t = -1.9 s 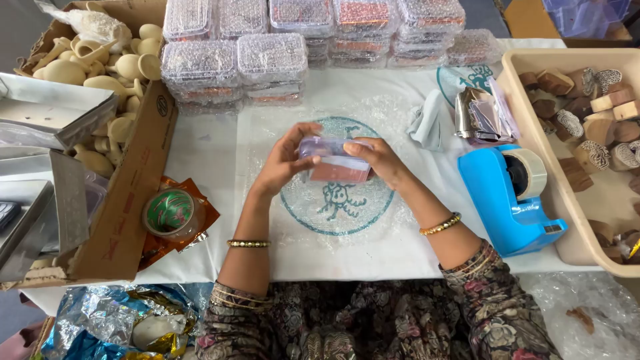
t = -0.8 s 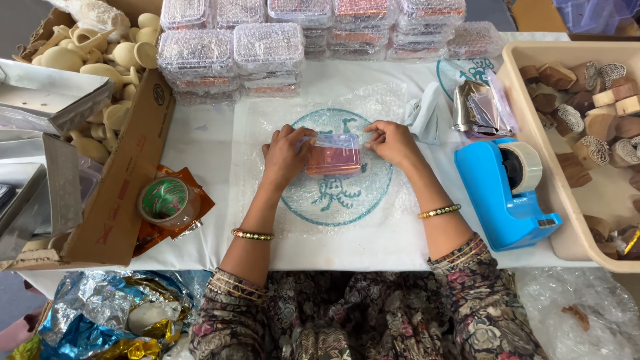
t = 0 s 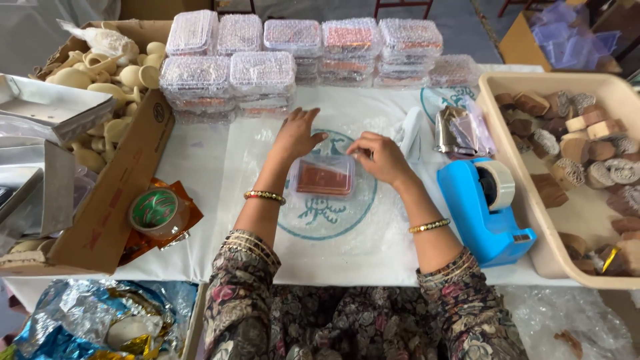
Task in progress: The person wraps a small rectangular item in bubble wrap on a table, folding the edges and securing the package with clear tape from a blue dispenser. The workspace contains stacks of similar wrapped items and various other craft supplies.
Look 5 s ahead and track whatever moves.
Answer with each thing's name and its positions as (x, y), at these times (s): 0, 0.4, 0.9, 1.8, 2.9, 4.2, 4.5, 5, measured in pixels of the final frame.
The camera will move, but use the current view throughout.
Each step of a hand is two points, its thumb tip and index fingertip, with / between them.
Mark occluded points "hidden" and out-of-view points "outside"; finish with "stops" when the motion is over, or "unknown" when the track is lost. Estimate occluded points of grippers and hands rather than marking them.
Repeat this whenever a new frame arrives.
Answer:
clear plastic box with copper-colored contents: (324, 177) (322, 178) (329, 180) (329, 172) (338, 166) (334, 174) (344, 171) (335, 174)
left hand: (324, 135)/(316, 106) (318, 135)/(313, 128) (317, 170)/(320, 164) (310, 195)/(321, 170) (323, 175)/(319, 168) (281, 148)/(293, 120) (354, 187)/(358, 123) (322, 163)/(322, 160)
right hand: (357, 153)/(351, 151) (334, 187)/(333, 170) (342, 168)/(336, 141) (346, 194)/(350, 173) (349, 149)/(349, 147) (344, 161)/(344, 151) (346, 162)/(348, 155) (346, 163)/(350, 159)

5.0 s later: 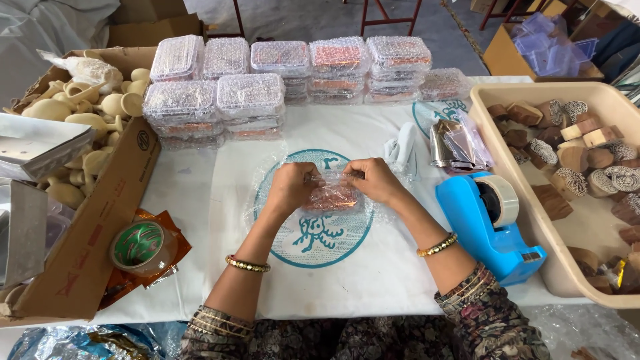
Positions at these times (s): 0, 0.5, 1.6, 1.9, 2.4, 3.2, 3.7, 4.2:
left hand: (317, 183)/(317, 180) (322, 176)/(312, 179) (302, 175)/(309, 165) (306, 170)/(323, 157) (335, 193)/(335, 166) (344, 192)/(340, 168) (342, 192)/(339, 159) (343, 192)/(336, 157)
right hand: (341, 182)/(346, 178) (340, 178)/(345, 179) (336, 175)/(345, 172) (338, 178)/(341, 175) (353, 169)/(351, 166) (382, 200)/(374, 196) (377, 176)/(370, 163) (388, 160)/(384, 145)

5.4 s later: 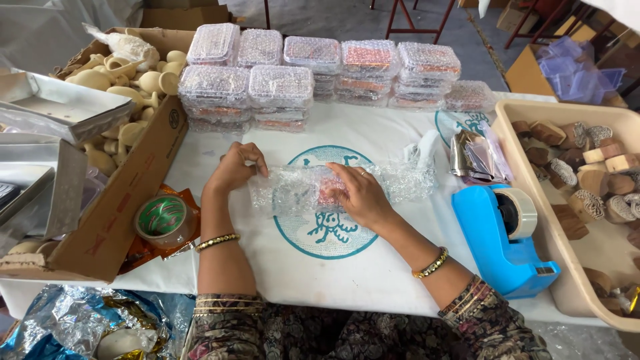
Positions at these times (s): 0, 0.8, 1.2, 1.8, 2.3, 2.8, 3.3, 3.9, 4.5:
left hand: (258, 174)/(266, 173) (264, 154)/(272, 159) (289, 169)/(302, 173) (310, 163)/(323, 155) (280, 160)/(279, 176) (263, 173)/(266, 154) (281, 142)/(280, 125) (334, 172)/(335, 152) (332, 164)/(330, 162)
right hand: (324, 194)/(328, 165) (316, 168)/(324, 163) (322, 159)/(325, 162) (326, 158)/(328, 162) (315, 166)/(325, 166) (319, 158)/(323, 150) (329, 160)/(329, 150) (346, 153)/(347, 147) (346, 165)/(356, 162)

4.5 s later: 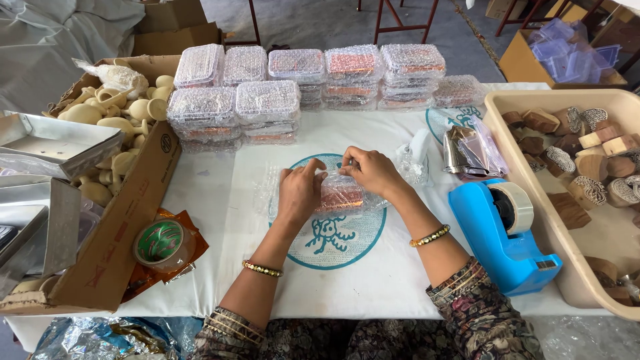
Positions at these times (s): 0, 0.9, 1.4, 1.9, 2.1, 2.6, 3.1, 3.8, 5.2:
left hand: (323, 172)/(322, 171) (313, 177)/(316, 174) (324, 197)/(323, 185) (329, 181)/(323, 182) (331, 205)/(317, 191) (321, 193)/(319, 183) (317, 181)/(317, 180) (305, 173)/(304, 165) (258, 189)/(257, 151)
right hand: (338, 172)/(348, 167) (339, 174)/(340, 171) (345, 193)/(345, 184) (339, 187)/(340, 178) (338, 182)/(342, 181) (339, 174)/(342, 178) (331, 183)/(336, 173) (336, 183)/(337, 173) (337, 183)/(339, 176)

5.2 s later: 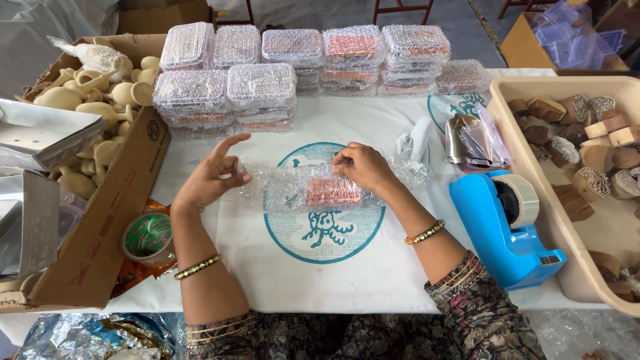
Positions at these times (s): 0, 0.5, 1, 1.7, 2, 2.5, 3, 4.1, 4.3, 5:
left hand: (252, 180)/(251, 140) (253, 181)/(253, 167) (248, 176)/(249, 173) (340, 182)/(343, 152) (338, 181)/(343, 159) (335, 180)/(344, 156) (334, 179)/(341, 157) (333, 181)/(337, 160) (334, 181)/(337, 160) (333, 182)/(342, 158)
right hand: (334, 173)/(336, 166) (333, 172)/(336, 166) (333, 171)/(336, 166) (358, 152)/(357, 144) (361, 196)/(355, 167) (395, 156)/(394, 158) (402, 157)/(395, 151) (379, 186)/(382, 170) (383, 160)/(383, 164) (381, 168)/(394, 165)

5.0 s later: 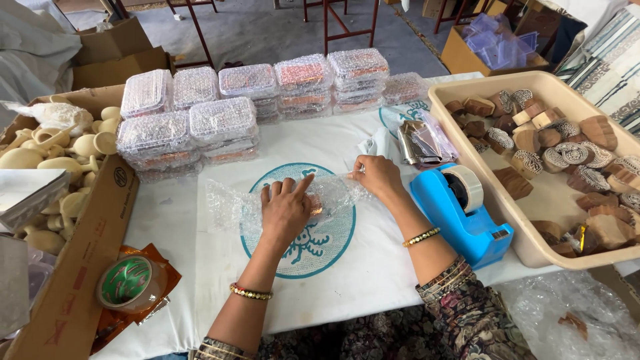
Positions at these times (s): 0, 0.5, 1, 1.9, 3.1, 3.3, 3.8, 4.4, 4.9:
clear bubble wrap sheet: (293, 200) (288, 201) (298, 199) (290, 198) (280, 201) (282, 200) (278, 204) stops
left hand: (303, 197)/(308, 173) (304, 198)/(304, 168) (312, 199)/(318, 184) (319, 199)/(317, 182) (285, 193)/(284, 162) (285, 193)/(285, 163) (272, 170)/(272, 156) (248, 205)/(242, 196) (208, 176)/(216, 177)
right hand: (348, 177)/(360, 172) (324, 194)/(328, 172) (341, 183)/(350, 174) (332, 171)/(329, 161) (309, 216)/(291, 183) (309, 189)/(297, 181) (283, 240)/(281, 189) (279, 240)/(284, 185) (277, 238)/(269, 191)

